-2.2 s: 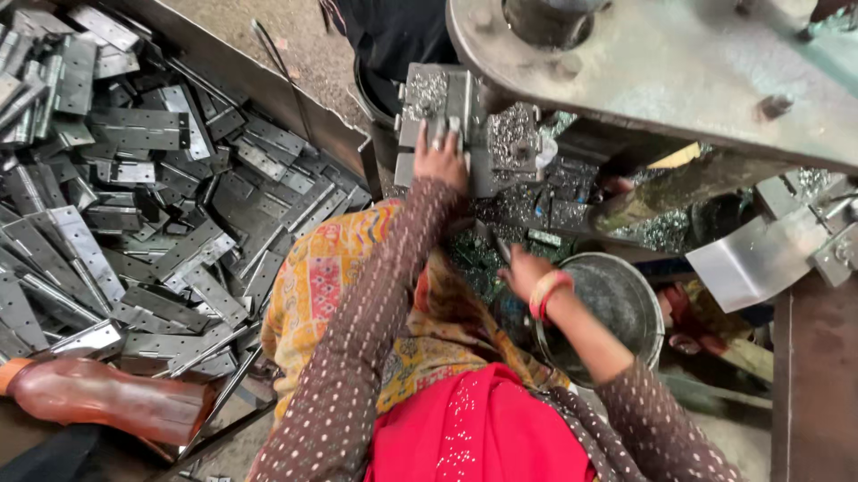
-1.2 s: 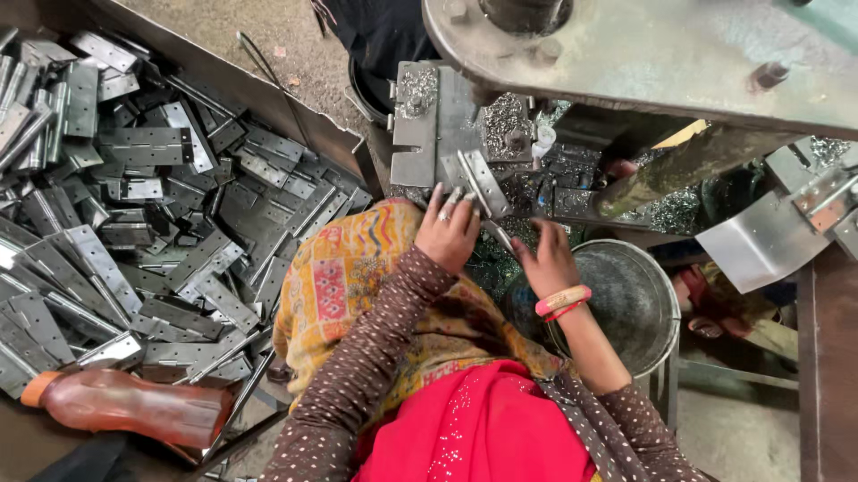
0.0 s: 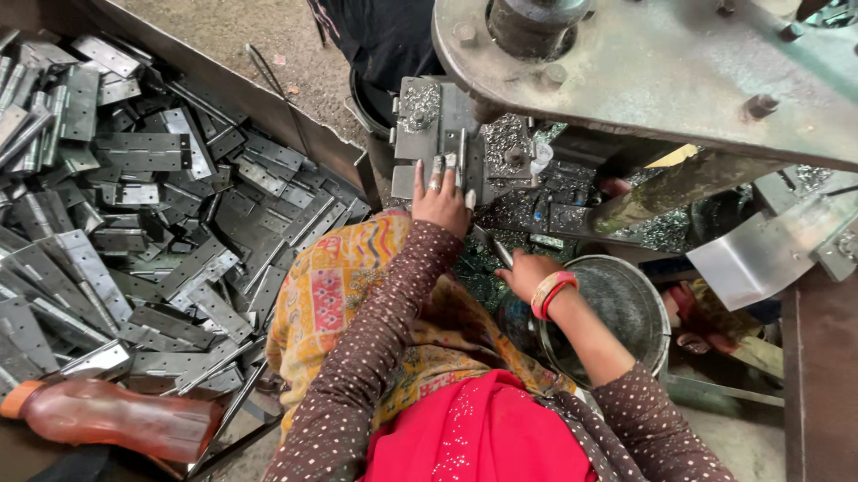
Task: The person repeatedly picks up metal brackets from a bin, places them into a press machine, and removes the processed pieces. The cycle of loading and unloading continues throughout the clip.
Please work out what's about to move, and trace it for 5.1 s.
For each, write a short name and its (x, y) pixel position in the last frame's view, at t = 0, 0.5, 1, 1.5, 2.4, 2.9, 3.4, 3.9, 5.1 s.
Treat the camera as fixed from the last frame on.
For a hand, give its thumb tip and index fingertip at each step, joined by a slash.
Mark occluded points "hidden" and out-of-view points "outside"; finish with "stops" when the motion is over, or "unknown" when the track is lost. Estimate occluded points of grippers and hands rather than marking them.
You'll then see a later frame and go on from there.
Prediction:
steel butt hinge: (459, 158) (459, 160) (459, 145) (466, 124) (465, 120) (435, 108) (454, 102) stops
steel butt hinge: hidden hidden hidden hidden hidden hidden (214, 246) (194, 235) (457, 161)
metal press lever handle: (499, 250) (494, 266) (493, 273) (499, 268) (509, 257) (499, 269) (516, 239) (508, 241) (497, 249)
left hand: (467, 204)/(455, 194) (457, 200)/(449, 193) (459, 200)/(451, 198) (467, 184)/(463, 180) (466, 178)/(460, 175) (444, 160)/(437, 142) (200, 251)/(199, 243) (207, 259)/(208, 250) (468, 203)/(451, 189)
right hand: (501, 272)/(522, 266) (501, 285)/(519, 278) (493, 295)/(511, 293) (498, 283)/(517, 285) (503, 274)/(520, 272) (495, 280)/(512, 274) (506, 255)/(525, 256) (497, 256)/(516, 255) (493, 268)/(515, 265)

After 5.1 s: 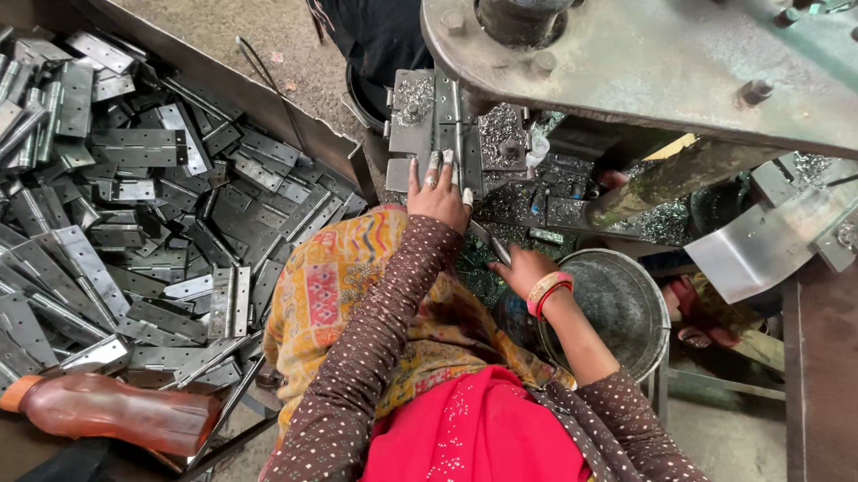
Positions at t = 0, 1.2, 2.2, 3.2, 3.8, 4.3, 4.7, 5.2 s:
steel butt hinge: (456, 158) (459, 133) (456, 115) (468, 160) (443, 167) (462, 167) (462, 155) (458, 154)
metal press lever handle: (496, 248) (504, 252) (496, 266) (509, 253) (507, 252) (507, 250) (502, 247) (490, 261)
left hand: (467, 201)/(450, 187) (462, 191)/(453, 187) (453, 165)/(451, 161) (458, 171)/(457, 148) (433, 198)/(433, 185) (434, 195)/(425, 171) (464, 200)/(453, 190) (453, 193)/(448, 188)
right hand: (492, 267)/(514, 264) (499, 275)/(518, 271) (493, 284)/(509, 279) (524, 237)/(542, 228) (519, 240)/(535, 231) (519, 241)/(534, 232) (509, 246)/(527, 235) (494, 280)/(511, 267)

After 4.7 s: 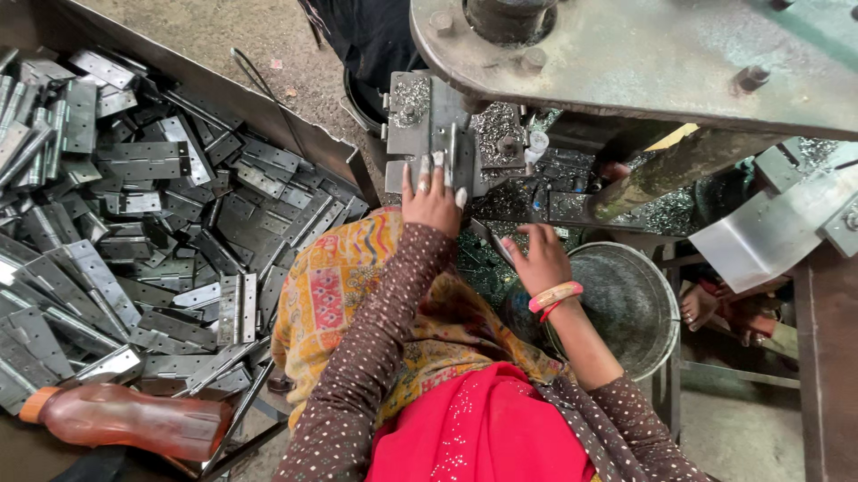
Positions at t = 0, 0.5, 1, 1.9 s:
steel butt hinge: (453, 155) (448, 155) (447, 131) (448, 115)
left hand: (456, 200)/(446, 190) (446, 193)/(441, 189) (448, 185)/(441, 181) (453, 176)/(454, 169)
right hand: (504, 244)/(522, 232) (493, 279)/(510, 265) (493, 286)/(504, 277) (497, 273)/(513, 262)

